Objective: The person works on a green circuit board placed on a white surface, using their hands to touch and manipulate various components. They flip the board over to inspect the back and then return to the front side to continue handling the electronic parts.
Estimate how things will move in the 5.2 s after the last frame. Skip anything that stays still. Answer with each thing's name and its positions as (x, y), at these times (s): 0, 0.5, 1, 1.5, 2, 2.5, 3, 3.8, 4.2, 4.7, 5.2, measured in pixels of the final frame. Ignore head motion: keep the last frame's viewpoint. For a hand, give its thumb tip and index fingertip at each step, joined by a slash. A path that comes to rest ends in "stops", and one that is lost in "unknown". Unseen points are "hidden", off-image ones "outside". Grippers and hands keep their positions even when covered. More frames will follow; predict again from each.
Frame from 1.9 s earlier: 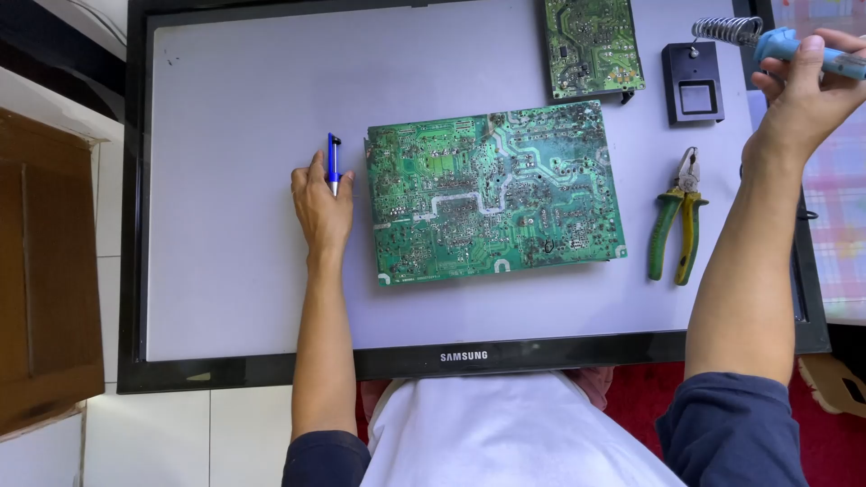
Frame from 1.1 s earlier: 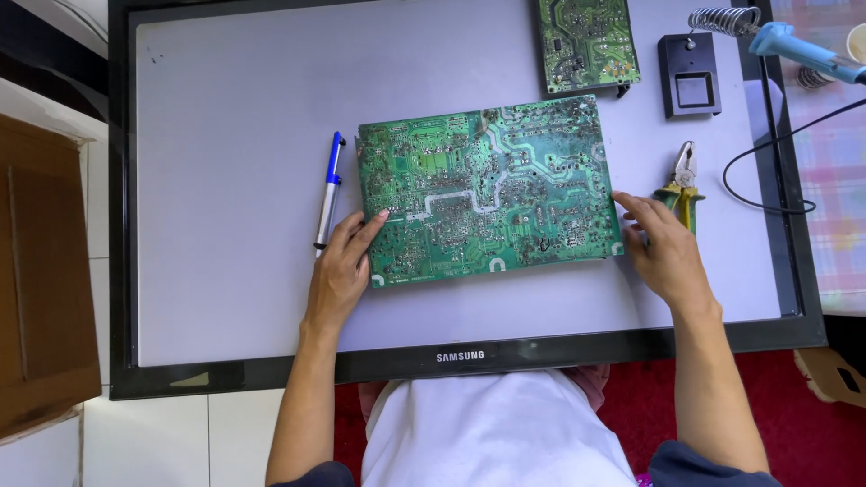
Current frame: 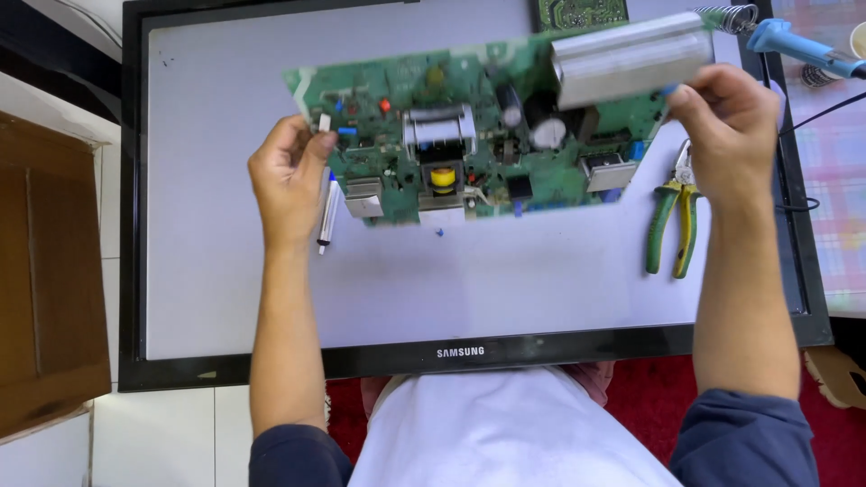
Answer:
large green circuit board: (494, 129) (474, 175) (474, 174) (469, 182) stops
left hand: (329, 132)/(327, 128) (360, 157)/(352, 146) (365, 159)/(352, 146) (361, 163)/(349, 150) (366, 164)/(350, 150) (391, 181)/(393, 154) (389, 180)/(389, 153) (389, 179)/(388, 152) (391, 180)/(388, 152) (387, 180)/(387, 150) (407, 174)/(387, 152)
right hand: (670, 89)/(676, 91) (581, 125)/(578, 124) (583, 127)/(583, 125) (582, 140)/(581, 141) (570, 128)/(579, 125) (426, 194)/(424, 166) (426, 203)/(427, 168) (397, 156)/(449, 161) (396, 172)/(456, 197) (414, 177)/(453, 194) (441, 133)/(460, 125)

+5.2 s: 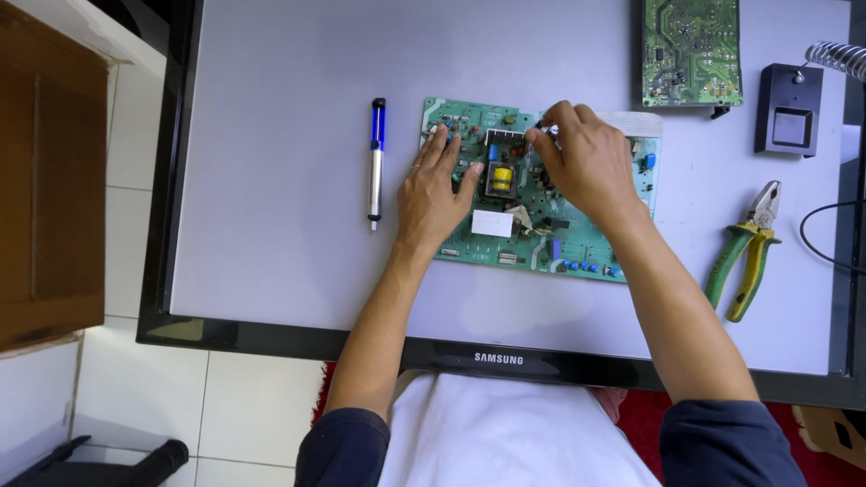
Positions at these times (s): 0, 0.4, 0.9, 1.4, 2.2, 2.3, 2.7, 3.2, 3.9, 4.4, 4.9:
left hand: (479, 167)/(459, 138) (517, 213)/(517, 115) (517, 202)/(524, 129) (511, 205)/(520, 128) (517, 189)/(519, 135) (505, 159)/(510, 126) (498, 133)/(499, 132) (495, 120)/(500, 108) (443, 166)/(453, 135) (441, 172)/(447, 130) (440, 175)/(444, 129)
right hand: (531, 131)/(550, 126) (526, 136)/(523, 133) (526, 144)/(523, 137) (507, 209)/(524, 133) (511, 202)/(520, 137) (517, 184)/(522, 131) (528, 134)/(524, 137) (536, 133)/(530, 121) (493, 203)/(503, 166) stops

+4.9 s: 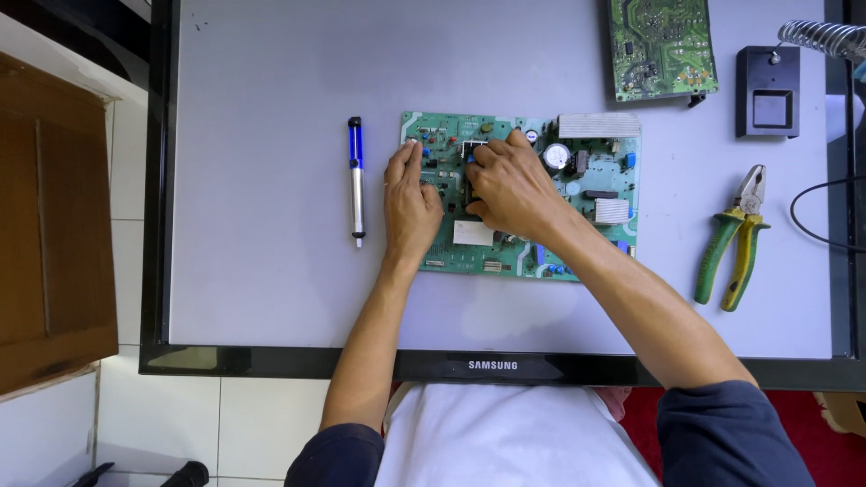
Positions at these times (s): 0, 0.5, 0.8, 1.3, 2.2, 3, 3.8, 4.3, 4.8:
left hand: (420, 187)/(419, 142) (420, 188)/(417, 142) (421, 188)/(419, 143) (421, 188)/(418, 143) (417, 186)/(418, 143) (417, 187)/(420, 142) (417, 189)/(419, 145) (418, 189)/(421, 144) (403, 174)/(404, 160)
right hand: (471, 208)/(480, 179) (484, 210)/(483, 176) (487, 211)/(482, 180) (498, 205)/(472, 196) (495, 190)/(469, 195) (576, 154)/(594, 161) (570, 176)/(584, 157) (571, 178)/(581, 156) (615, 201)/(611, 177)

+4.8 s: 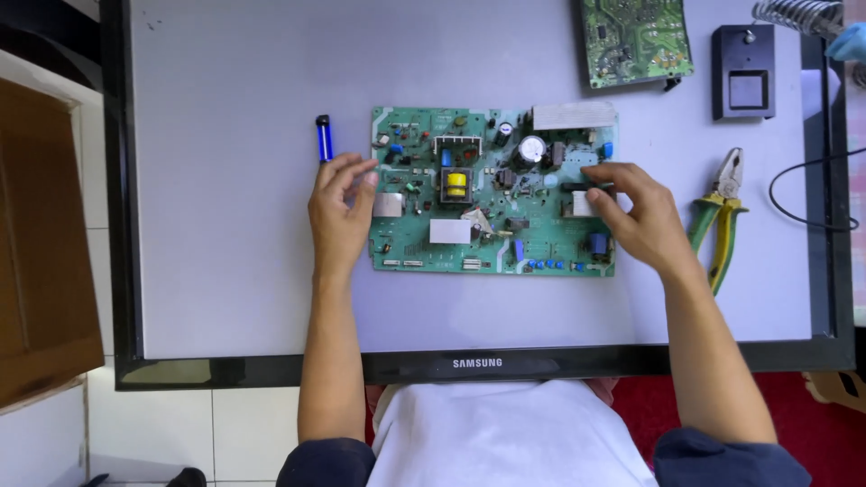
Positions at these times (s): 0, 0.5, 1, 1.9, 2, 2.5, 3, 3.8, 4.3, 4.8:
large green circuit board: (492, 189) (492, 189) (492, 189) (492, 189) (492, 189) (496, 191) (498, 187) (499, 152) (493, 173) (492, 183)
left hand: (373, 176)/(374, 161) (408, 210)/(404, 188) (449, 137)/(440, 134) (376, 141)/(366, 126) (369, 156)/(361, 140) (367, 142)/(360, 143) (371, 149)/(365, 154) (341, 178)/(347, 170) (362, 213)/(366, 211) (362, 235)/(369, 235)
right hand: (590, 193)/(586, 169) (591, 190)/(590, 171) (540, 156)/(536, 139) (546, 163)/(546, 137) (546, 164)/(551, 141) (602, 137)/(621, 130) (617, 138)/(641, 119) (663, 185)/(671, 195) (635, 197)/(639, 219) (627, 215)/(626, 235)

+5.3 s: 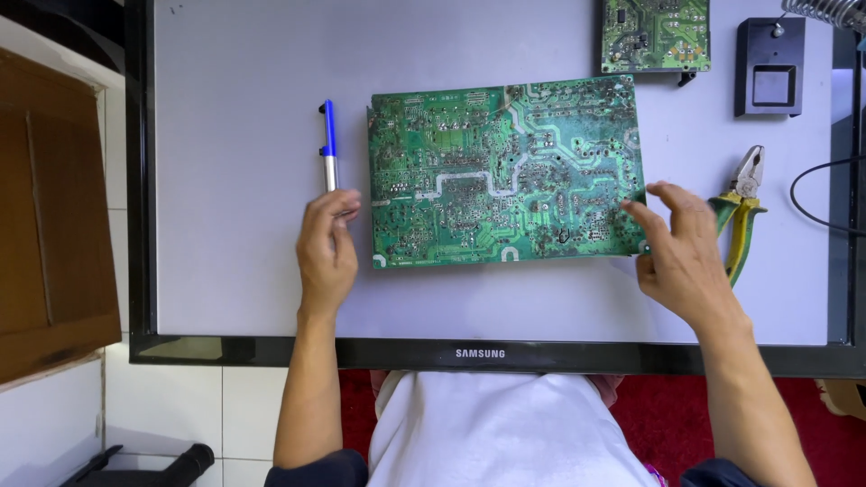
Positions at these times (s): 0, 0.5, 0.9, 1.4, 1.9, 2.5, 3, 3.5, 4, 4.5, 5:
large green circuit board: (506, 173) (503, 172) (510, 168) (525, 138) (524, 98) (519, 94) (522, 95) (521, 96) (524, 103) (513, 101) (512, 103)
left hand: (335, 217)/(353, 195) (367, 201)/(362, 177) (348, 179)/(355, 167) (450, 182)/(447, 154) (489, 142)/(440, 131) (484, 131)/(444, 120) (496, 151)/(437, 131) (492, 136)/(441, 128) (506, 138)/(432, 137) (478, 136)/(425, 124) (474, 138)/(431, 147)
right hand: (664, 251)/(631, 203) (512, 243)/(525, 228) (542, 207)/(546, 219) (547, 123)/(568, 125) (547, 53)/(571, 59) (549, 51)/(558, 51) (550, 49)/(560, 49) (545, 46)/(560, 53) (542, 60)/(566, 59) (538, 62)/(561, 65) (541, 61)/(561, 66)

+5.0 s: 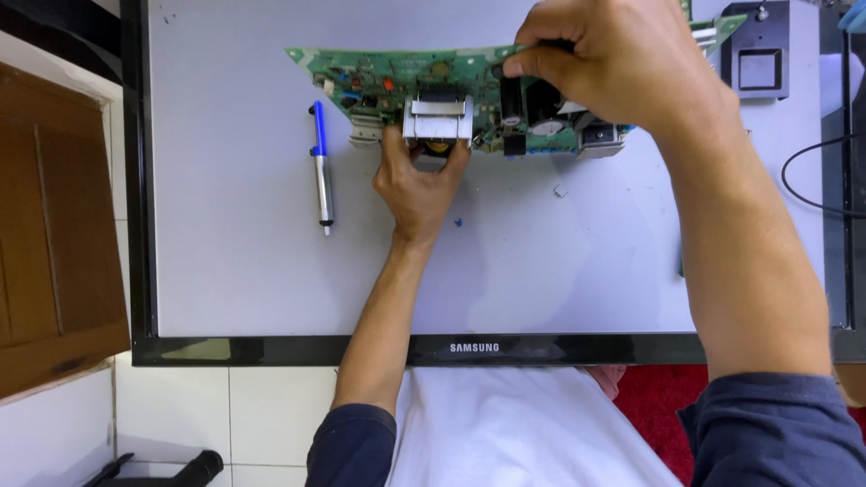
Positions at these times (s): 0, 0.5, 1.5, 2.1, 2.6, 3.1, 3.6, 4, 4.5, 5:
large green circuit board: (495, 99) (493, 99) (497, 102) (490, 110) (486, 130) (487, 134) (469, 128) (499, 149) (493, 180) (501, 172)
left hand: (458, 134)/(416, 144) (466, 136)/(404, 132) (363, 100)/(303, 75) (357, 118)/(355, 114) (369, 155)/(369, 163) (373, 165)/(371, 168) (354, 146)/(355, 145) (358, 120)/(368, 126) (397, 133)/(369, 144) (412, 151)/(373, 134)
right hand: (516, 56)/(536, 59) (509, 54)/(535, 59) (514, 53)/(523, 50) (507, 181)/(545, 197) (436, 192)/(480, 174) (432, 192)/(473, 171) (420, 182)/(461, 162) (426, 192)/(463, 166) (441, 186)/(479, 176) (438, 165)/(486, 192)

